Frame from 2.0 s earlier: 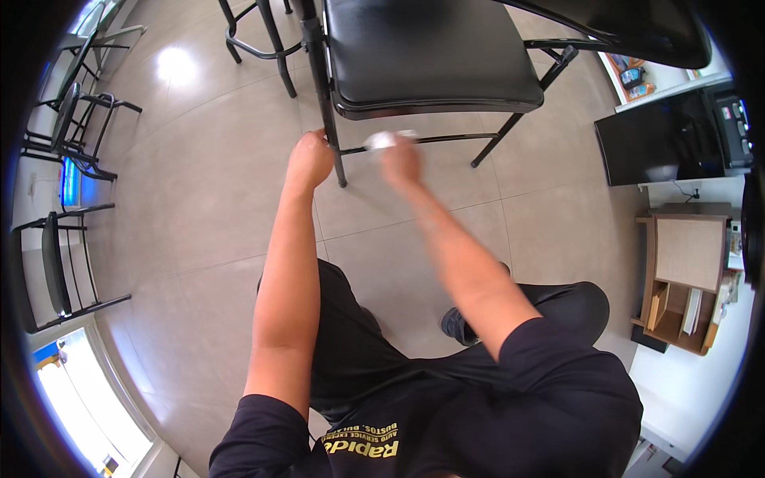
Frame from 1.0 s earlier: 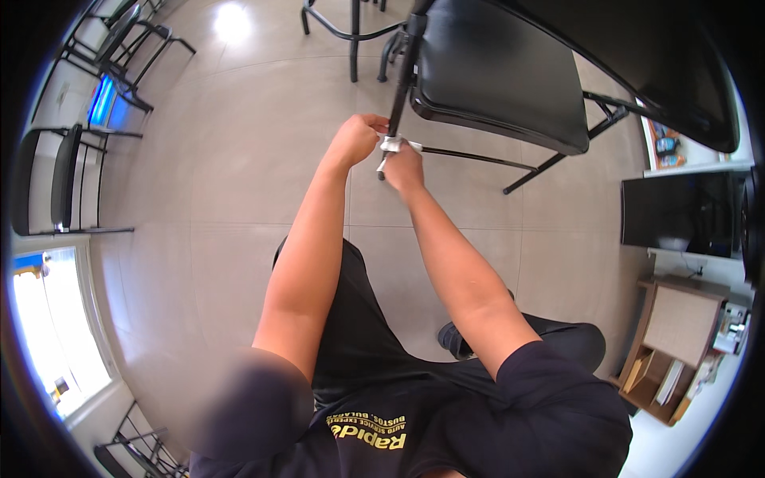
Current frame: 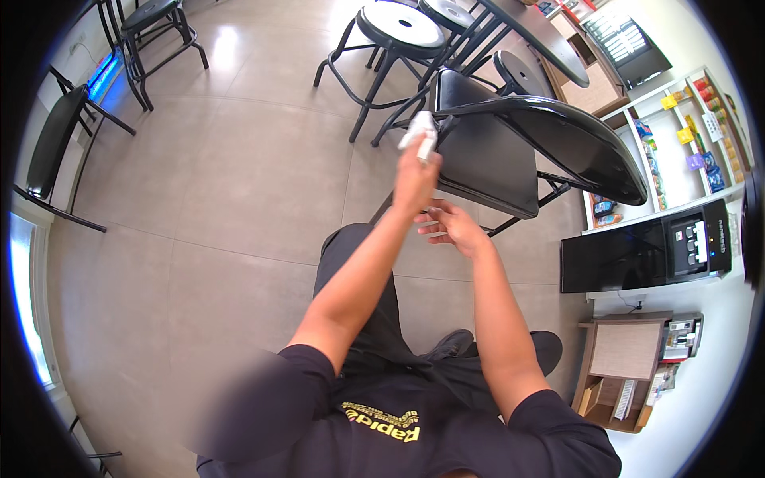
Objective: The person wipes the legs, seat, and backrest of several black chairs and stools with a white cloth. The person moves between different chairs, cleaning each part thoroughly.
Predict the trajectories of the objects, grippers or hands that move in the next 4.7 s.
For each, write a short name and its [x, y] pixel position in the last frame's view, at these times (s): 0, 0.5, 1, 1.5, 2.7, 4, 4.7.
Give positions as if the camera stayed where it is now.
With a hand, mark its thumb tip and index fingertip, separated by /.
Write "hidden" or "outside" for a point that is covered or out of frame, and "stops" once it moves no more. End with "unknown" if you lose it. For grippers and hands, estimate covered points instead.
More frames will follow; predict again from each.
white cloth: [421, 131] [417, 162] [416, 167] [419, 176] [422, 175] [414, 177] [408, 185]
left hand: [433, 154]/[423, 133] [414, 192]/[426, 166] [419, 172]/[423, 162] [421, 175]/[415, 153] [423, 179]/[422, 166] [414, 190]/[406, 172] [405, 197]/[396, 178]
right hand: [431, 209]/[424, 204] [435, 210]/[428, 205] [425, 210]/[417, 207] [418, 203]/[413, 198] [411, 208]/[410, 198] [429, 198]/[425, 192] [421, 203]/[417, 199]

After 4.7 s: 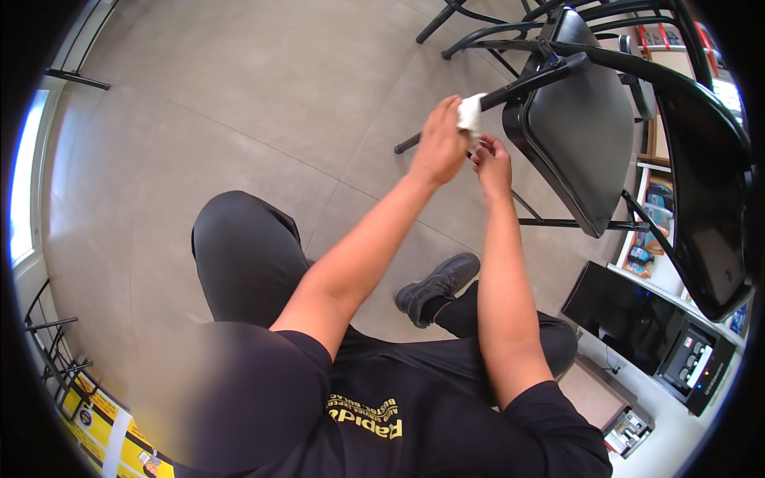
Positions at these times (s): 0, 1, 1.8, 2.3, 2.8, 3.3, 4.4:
white cloth: [471, 115] [424, 138] [402, 174] [399, 151] [411, 145] [402, 148] [544, 213]
left hand: [460, 128]/[459, 100] [421, 146]/[418, 129] [391, 189]/[389, 188] [459, 118]/[451, 110] [457, 115]/[451, 111] [460, 120]/[452, 113] [467, 121]/[453, 114]
right hand: [476, 145]/[474, 137] [454, 154]/[458, 141] [403, 167]/[396, 163] [382, 162]/[407, 153] [409, 141]/[407, 133] [404, 140]/[403, 135] [536, 226]/[552, 214]

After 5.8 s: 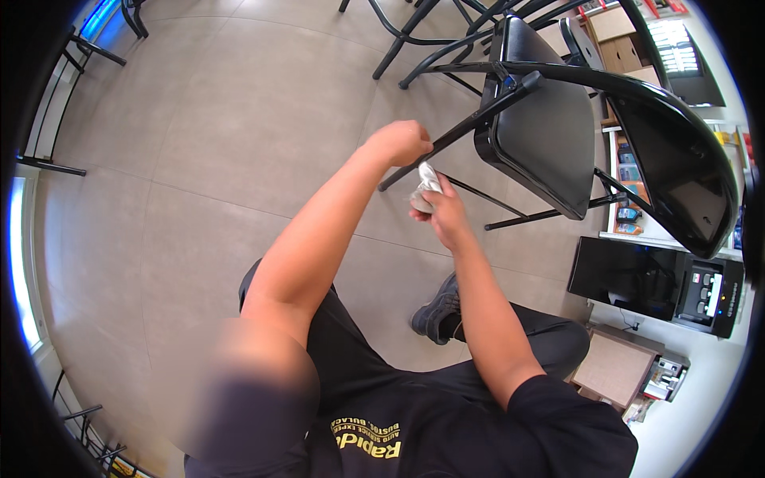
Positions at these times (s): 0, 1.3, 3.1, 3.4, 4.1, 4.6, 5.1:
white cloth: [426, 188] [492, 93] [496, 154] [489, 105] [482, 163] [483, 149] [551, 159]
left hand: [429, 147]/[422, 145] [495, 91]/[499, 88] [471, 120]/[473, 118] [515, 79]/[502, 53] [522, 80]/[520, 51] [514, 91]/[515, 51] [518, 88]/[517, 49]
right hand: [425, 190]/[428, 170] [522, 135]/[531, 122] [505, 137]/[528, 111] [500, 91]/[506, 76] [501, 167]/[497, 146] [489, 160]/[485, 142] [540, 173]/[562, 155]

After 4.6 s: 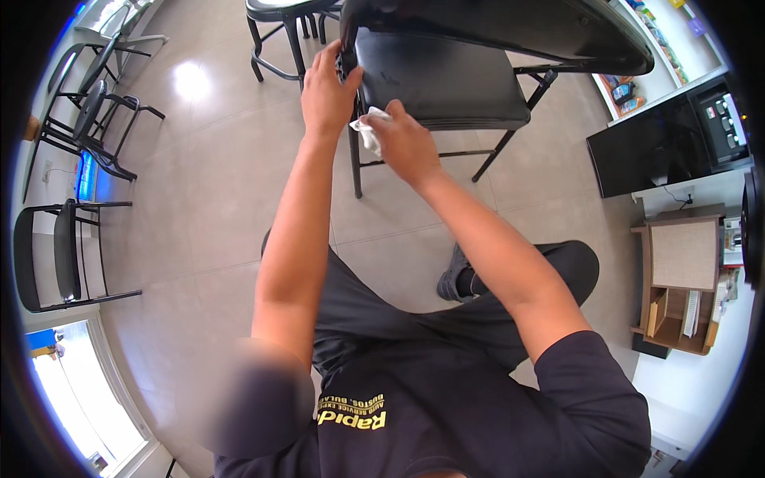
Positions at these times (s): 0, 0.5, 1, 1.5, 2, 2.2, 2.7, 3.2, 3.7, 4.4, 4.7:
white cloth: [371, 129] [431, 96] [454, 119] [360, 124] [396, 90] [382, 132] [407, 134] [416, 94] [381, 129] [369, 113] [367, 130]
left hand: [360, 73]/[340, 46] [358, 70]/[339, 44] [358, 71]/[337, 45] [355, 86]/[336, 63] [359, 89]/[342, 68] [357, 90]/[339, 69] [352, 90]/[335, 71] [350, 94]/[343, 88] [347, 123]/[346, 118] [367, 122]/[357, 123] [362, 131]/[371, 140]
right hand: [382, 133]/[369, 123] [433, 113]/[434, 86] [459, 132]/[451, 124] [374, 116]/[377, 99] [379, 104]/[375, 93] [398, 120]/[391, 107] [432, 119]/[429, 109] [422, 102]/[429, 93] [382, 139]/[389, 128] [391, 149]/[383, 142] [405, 138]/[399, 137]

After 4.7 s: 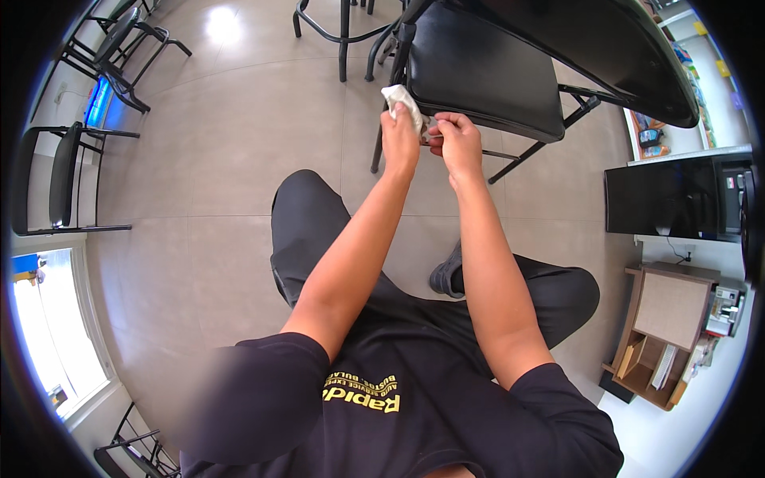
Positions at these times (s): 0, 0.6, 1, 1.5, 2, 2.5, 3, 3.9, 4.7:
white cloth: [402, 105] [416, 114] [387, 62] [389, 63] [383, 96] [365, 163] [453, 101] [440, 7] [629, 99]
left hand: [397, 105]/[403, 116] [418, 110]/[422, 117] [385, 70]/[375, 68] [400, 74]/[385, 67] [393, 103]/[383, 94] [362, 170]/[354, 162] [420, 73]/[436, 95] [397, 14]/outside [411, 4]/outside
right hand: [439, 122]/[432, 119] [444, 119]/[439, 124] [417, 101]/[412, 105] [413, 98]/[406, 98] [401, 120]/[398, 117] [390, 155]/[385, 154] [470, 110]/[476, 95] [441, 35]/[452, 14] [618, 94]/[627, 98]

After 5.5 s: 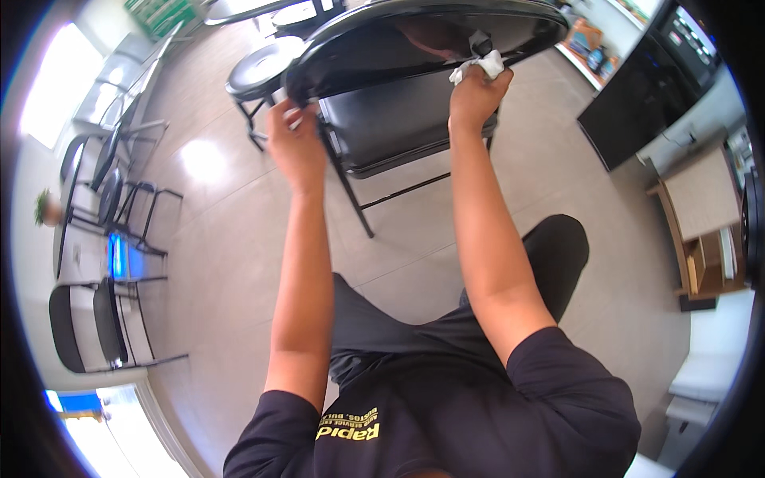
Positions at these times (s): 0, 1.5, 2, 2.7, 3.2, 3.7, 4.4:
white cloth: [478, 67] [512, 42] [315, 73] [446, 33] [499, 43] [502, 59] [303, 218]
left hand: [307, 110]/[292, 105] [281, 103]/[271, 97] [281, 122]/[271, 100] [294, 125]/[269, 100] [283, 104]/[266, 100] [284, 102]/[274, 97] [300, 220]/[321, 217]
right hand: [470, 68]/[480, 62] [509, 39]/[518, 40] [308, 93]/[315, 76] [445, 44]/[464, 33] [504, 38]/[524, 28] [496, 62]/[508, 53] [302, 212]/[304, 217]

